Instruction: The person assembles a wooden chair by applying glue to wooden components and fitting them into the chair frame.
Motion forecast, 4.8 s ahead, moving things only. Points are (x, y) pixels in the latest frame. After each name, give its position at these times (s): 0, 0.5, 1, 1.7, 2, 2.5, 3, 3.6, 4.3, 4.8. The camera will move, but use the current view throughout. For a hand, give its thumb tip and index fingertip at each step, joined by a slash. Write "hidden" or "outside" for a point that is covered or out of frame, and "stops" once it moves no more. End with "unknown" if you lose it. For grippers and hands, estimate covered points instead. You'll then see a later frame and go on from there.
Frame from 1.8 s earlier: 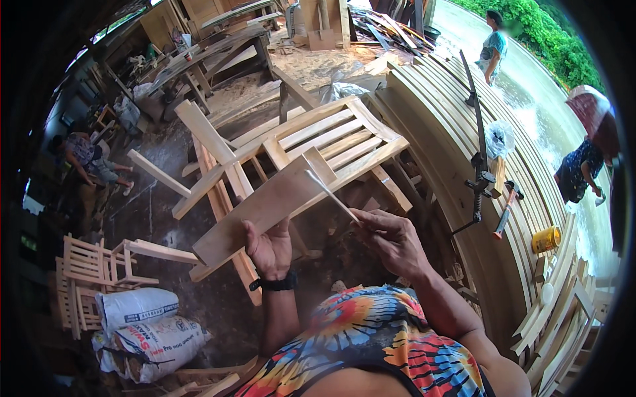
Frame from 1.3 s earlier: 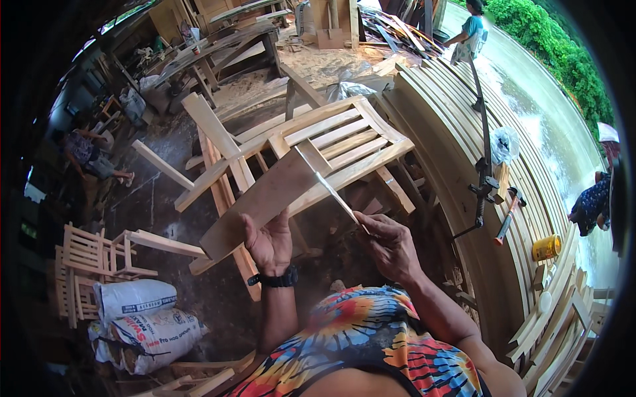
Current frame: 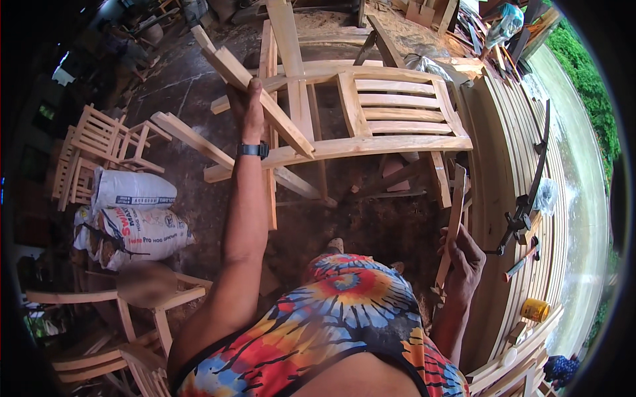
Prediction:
wide wooden rail with tenon ends: (260, 99) (276, 104) (271, 108) (281, 106) (303, 95) (311, 97) (289, 105) stops
thin wooden glue stick: (453, 226) (456, 224) (453, 217) (466, 209) (467, 209) (463, 201) (476, 219) (514, 245) (543, 341) (543, 327)
left hand: (262, 81)/(249, 77) (299, 92)/(277, 88) (287, 102)/(262, 100) (282, 107)/(253, 110) (308, 109)/(275, 108) (307, 112)/(273, 109) (312, 136)/(277, 129) (381, 227)/(376, 204) (505, 270)/(508, 265) (503, 290)/(505, 288)
right hand: (453, 240)/(454, 220) (454, 238)/(456, 220) (452, 231)/(454, 214) (466, 225)/(465, 210) (468, 222)/(466, 209) (467, 212)/(462, 200) (478, 226)/(477, 212) (512, 252)/(515, 238) (544, 337)/(541, 336) (546, 332)/(544, 331)

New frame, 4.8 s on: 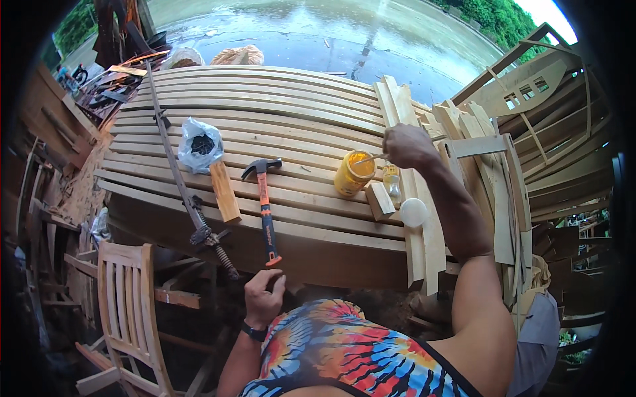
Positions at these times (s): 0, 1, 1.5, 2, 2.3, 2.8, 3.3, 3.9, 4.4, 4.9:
thin wooden glue stick: (384, 156) (114, 287) (111, 392) outside outside outside outside outside outside outside
left hand: (282, 279)/(280, 273) (201, 382)/(200, 382) outside outside outside stops
right hand: (394, 153)/(392, 153) (120, 289)/(116, 289) (113, 390)/(112, 395) outside outside outside outside outside outside outside

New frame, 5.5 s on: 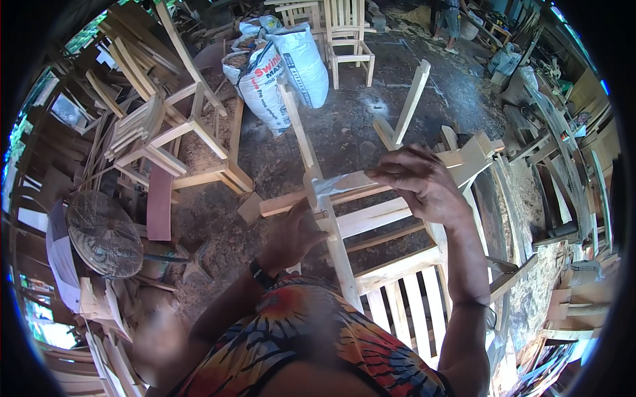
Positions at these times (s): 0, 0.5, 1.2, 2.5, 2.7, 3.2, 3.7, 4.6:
thin wooden glue stick: (383, 175) (382, 172) (391, 201) (407, 228) (431, 260) (389, 349) outside outside
left hand: (324, 236)/(314, 200) (323, 235)/(312, 200) (324, 235)/(311, 198) (318, 262)/(319, 236) (317, 273)/(322, 252) (293, 271)/(306, 255) (278, 286)/(290, 277) (245, 394)/outside
right hand: (401, 187)/(374, 179) (400, 177)/(376, 163) (415, 216)/(389, 204) (425, 241)/(415, 227) (434, 275)/(434, 261) (382, 361)/(386, 351) outside outside

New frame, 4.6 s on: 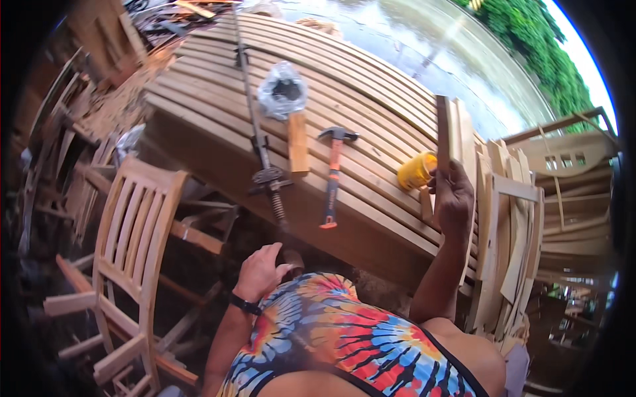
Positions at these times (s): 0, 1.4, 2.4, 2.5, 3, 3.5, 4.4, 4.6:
thin wooden glue stick: (443, 159) hidden (74, 272) (68, 282) (74, 346) (98, 379) (93, 388) (92, 388)
left hand: (290, 267)/(280, 246) (254, 285)/(241, 281) (203, 378)/(197, 378) (203, 377)/(198, 378) (150, 383)/(145, 396) (130, 387)/(132, 393) stops
right hand: (437, 174)/(436, 158) (259, 178)/(262, 167) (75, 273)/(72, 267) (70, 285)/(66, 277) (74, 340)/(73, 347) (98, 375)/(98, 383) (89, 379)/(94, 391) (88, 380)/(95, 393)

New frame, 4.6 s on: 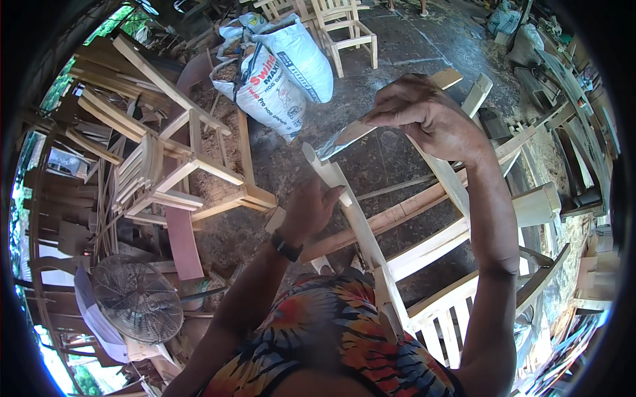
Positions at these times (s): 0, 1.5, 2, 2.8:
thin wooden glue stick: (383, 116) (471, 129) (501, 171) (512, 248)
left hand: (340, 189)/(332, 176) (339, 200)/(332, 184) (328, 197)/(326, 184) (306, 174)/(309, 165)
right hand: (401, 122)/(370, 122) (481, 153)/(476, 121) (515, 207)/(511, 172) (490, 310)/(529, 236)

